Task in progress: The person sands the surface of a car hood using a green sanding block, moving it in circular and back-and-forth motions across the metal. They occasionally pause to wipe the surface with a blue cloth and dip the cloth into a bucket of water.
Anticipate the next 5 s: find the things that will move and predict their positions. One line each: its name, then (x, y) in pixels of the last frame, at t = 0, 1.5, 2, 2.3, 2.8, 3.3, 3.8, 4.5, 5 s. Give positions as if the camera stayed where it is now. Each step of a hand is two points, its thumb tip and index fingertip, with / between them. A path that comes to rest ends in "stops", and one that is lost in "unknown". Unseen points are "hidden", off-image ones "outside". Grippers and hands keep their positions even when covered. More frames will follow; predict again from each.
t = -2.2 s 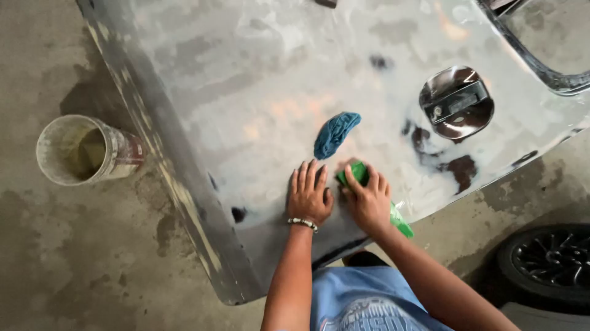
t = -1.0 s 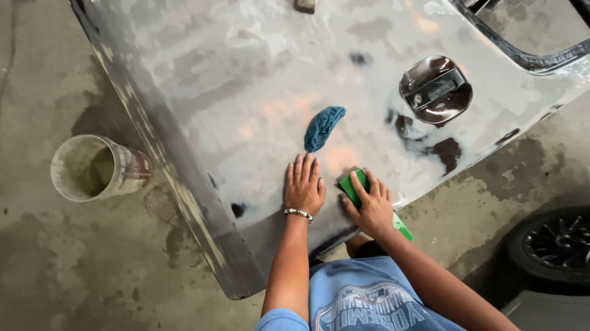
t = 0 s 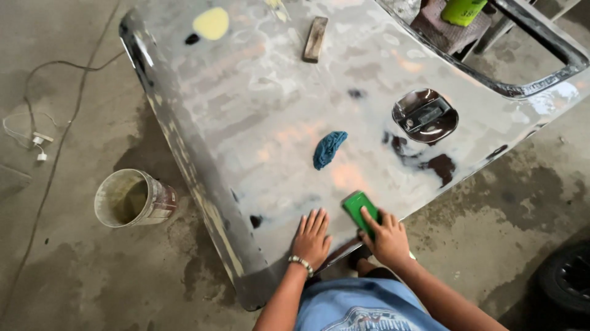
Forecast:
green sanding block: (375, 227) (329, 247) (387, 206) (384, 210) (378, 214) (370, 220) (350, 228) (313, 240) (306, 249)
left hand: (331, 238)/(326, 214) (296, 258)/(283, 237) (289, 256)/(281, 235) (280, 252)/(269, 234) (280, 252)/(269, 234) (280, 251)/(269, 232) (278, 251)/(267, 232) (276, 250)/(266, 233) (281, 251)/(266, 235)
right hand: (362, 235)/(363, 208) (315, 256)/(313, 233) (371, 206)/(382, 184) (371, 209)/(381, 188) (365, 215)/(373, 192) (358, 221)/(365, 197) (338, 230)/(343, 205) (303, 246)/(302, 220) (297, 257)/(295, 230)

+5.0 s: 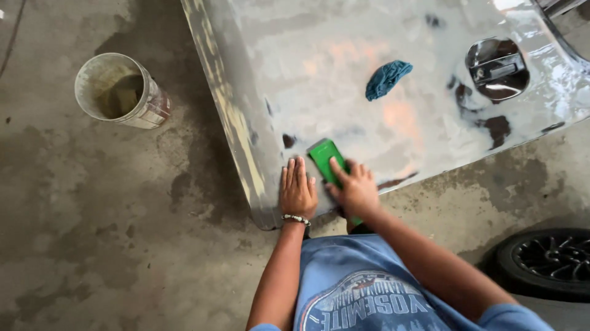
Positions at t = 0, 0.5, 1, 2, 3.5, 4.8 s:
green sanding block: (340, 181) (339, 176) (327, 179) (378, 166) (408, 164) (459, 100)
left hand: (313, 178)/(300, 158) (309, 178)/(291, 158) (309, 174)/(289, 155) (310, 180)/(298, 161) (314, 181)/(309, 160) (412, 127)/(405, 104)
right hand: (327, 187)/(332, 159) (326, 182)/(329, 153) (320, 186)/(319, 157) (365, 168)/(378, 144) (393, 161)/(412, 140) (445, 104)/(459, 77)

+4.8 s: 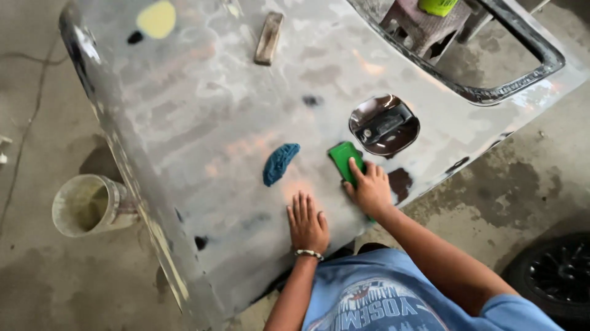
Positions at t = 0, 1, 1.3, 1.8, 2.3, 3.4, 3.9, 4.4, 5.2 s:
green sanding block: (359, 180) (367, 201) (377, 163) (371, 169) (367, 176) (367, 226) (370, 222) (389, 213) (398, 210)
left hand: (322, 214)/(308, 194) (339, 221)/(319, 197) (338, 222)/(318, 199) (338, 222)/(319, 199) (335, 222)/(316, 201) (331, 246)/(320, 220) (325, 242)/(315, 217) (327, 249)/(314, 223) (323, 249)/(308, 223)
right hand: (347, 186)/(352, 159) (360, 211)/(358, 184) (363, 168)/(369, 142) (359, 173)/(365, 146) (351, 184)/(356, 159) (367, 255)/(388, 217) (370, 248)/(388, 221) (379, 243)/(400, 226) (383, 232)/(409, 223)

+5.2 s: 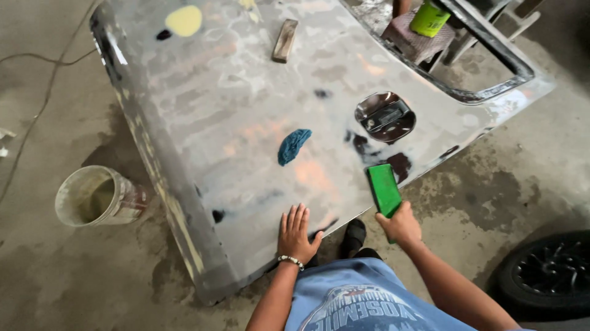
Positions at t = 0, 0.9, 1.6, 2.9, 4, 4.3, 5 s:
green sanding block: (388, 198) (400, 195) (395, 181) (311, 217) (263, 239) (302, 202) (242, 245)
left hand: (320, 232)/(306, 208) (321, 239)/(305, 208) (324, 243)/(306, 217) (246, 274)/(242, 244) (250, 282)/(245, 252) (254, 286)/(247, 259) (243, 289)/(238, 253)
right hand: (375, 217)/(398, 210) (388, 211)/(414, 201) (387, 200)/(413, 180) (308, 237)/(319, 210) (268, 258)/(269, 228) (295, 223)/(302, 197) (238, 267)/(239, 238)

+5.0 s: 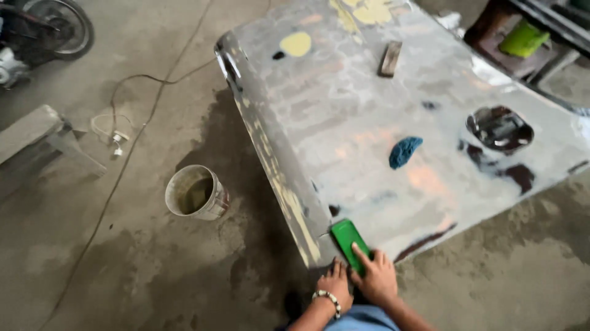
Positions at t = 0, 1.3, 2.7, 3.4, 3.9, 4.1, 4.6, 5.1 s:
green sanding block: (356, 251) (366, 211) (365, 205) (350, 181) (358, 197) (354, 190) (383, 216) (392, 225)
left hand: (350, 298)/(341, 261) (363, 264)/(323, 222) (360, 258)/(324, 213) (359, 257)/(325, 212) (358, 254)/(322, 212) (361, 254)/(323, 213) (353, 211)/(338, 191) (365, 234)/(351, 213)
right hand: (351, 272)/(354, 243) (368, 222)/(368, 203) (360, 221)/(359, 198) (345, 194)/(344, 173) (355, 212)/(351, 188) (349, 204)/(346, 180) (383, 235)/(378, 210) (376, 226)/(378, 199)

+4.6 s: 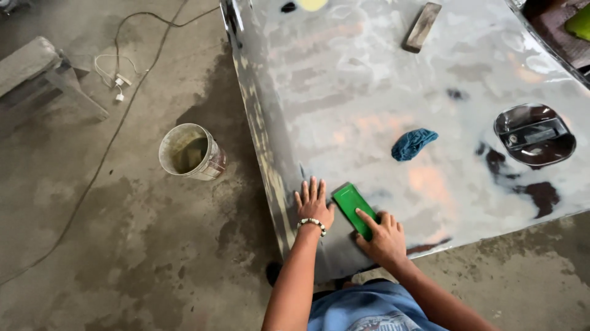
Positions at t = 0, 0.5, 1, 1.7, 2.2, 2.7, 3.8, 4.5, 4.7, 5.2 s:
green sanding block: (361, 217) (369, 228) (357, 244) (330, 231) (324, 280) (310, 195) (284, 115) (275, 56) (275, 83) (275, 71)
left hand: (333, 204)/(321, 179) (340, 232)/(330, 206) (330, 261)/(322, 230) (286, 292)/(286, 263) (211, 324)/(206, 307) (264, 230)/(269, 216) (273, 116)/(271, 98) (271, 111)/(271, 94) (270, 108)/(267, 91) (274, 125)/(272, 98)
right hand: (357, 237)/(358, 209) (352, 227)/(360, 197) (341, 251)/(338, 222) (314, 229)/(318, 203) (310, 278)/(316, 247) (293, 192)/(300, 167) (275, 119)/(280, 96) (266, 59)/(270, 40) (266, 86)/(274, 67) (266, 73)/(272, 55)

